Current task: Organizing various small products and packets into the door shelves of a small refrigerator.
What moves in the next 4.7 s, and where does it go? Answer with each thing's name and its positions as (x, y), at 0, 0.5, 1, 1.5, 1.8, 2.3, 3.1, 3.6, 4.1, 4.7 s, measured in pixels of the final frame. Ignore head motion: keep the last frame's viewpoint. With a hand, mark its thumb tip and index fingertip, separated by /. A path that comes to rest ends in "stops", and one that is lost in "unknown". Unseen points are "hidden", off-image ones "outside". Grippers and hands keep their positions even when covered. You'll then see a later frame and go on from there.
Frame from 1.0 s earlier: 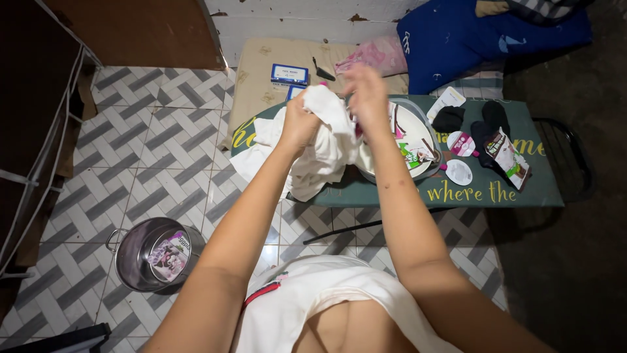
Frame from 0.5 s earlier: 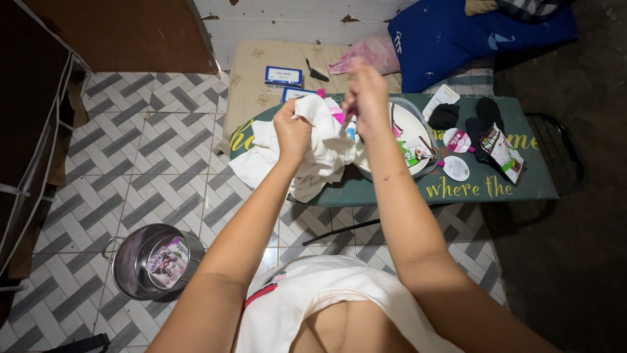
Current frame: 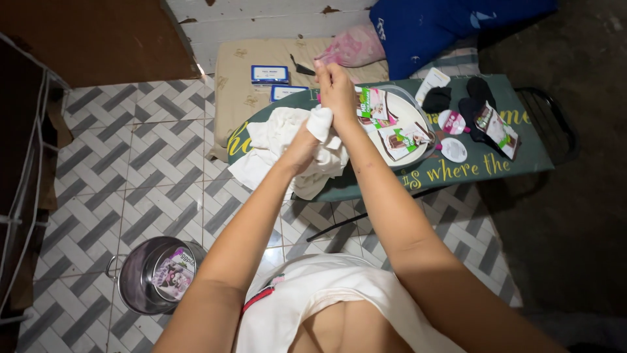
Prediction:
white cloth: (299, 152) (312, 147) (333, 142) (338, 135) (337, 123) (333, 129) (317, 136) (300, 132) (325, 124) (350, 112)
round pink and white sachet: (346, 113) (383, 114) (420, 137) (425, 130) (425, 130) (425, 130) (425, 130) (425, 130) hidden hidden
round pink and white sachet: (454, 150) (454, 150) (454, 150) (449, 145) (479, 100) (448, 95) (359, 81) (362, 69) (422, 138) (460, 147)
round pink and white sachet: (452, 123) (452, 123) (452, 123) (452, 123) (452, 123) (452, 123) (452, 123) (452, 123) (452, 123) (464, 113)
left hand: (327, 115)/(337, 116) (354, 113)/(350, 99) (356, 101)/(363, 89) (381, 75)/(345, 75) (344, 77)/(351, 84) (343, 90)/(337, 80) (292, 83)/(299, 78) (333, 86)/(331, 83) (328, 84)/(339, 82) (384, 78)/(381, 66)
right hand: (317, 63)/(320, 79) (363, 92)/(361, 82) (386, 129)/(383, 120) (436, 159)/(449, 136) (481, 103)/(486, 101) (354, 91)/(349, 91) (357, 89)/(353, 87) (350, 92)/(356, 95) (404, 138)/(406, 132) (472, 104)/(475, 100)

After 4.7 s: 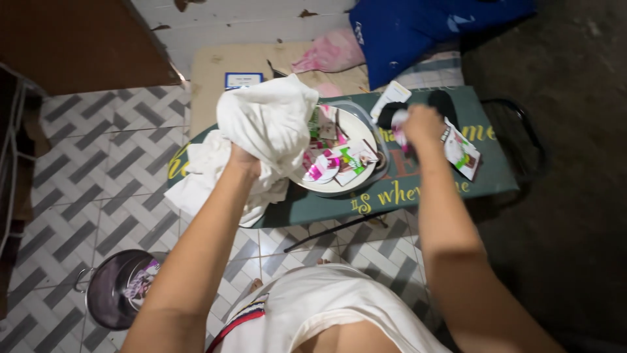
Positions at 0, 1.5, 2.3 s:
white cloth: (260, 132) (273, 178) (260, 187)
round pink and white sachet: (401, 127) hidden (367, 141)
left hand: (282, 101)/(283, 86) (287, 126)/(280, 128) (234, 137)/(222, 115)
right hand: (405, 120)/(408, 115) (291, 166)/(284, 170) (379, 132)/(381, 130)

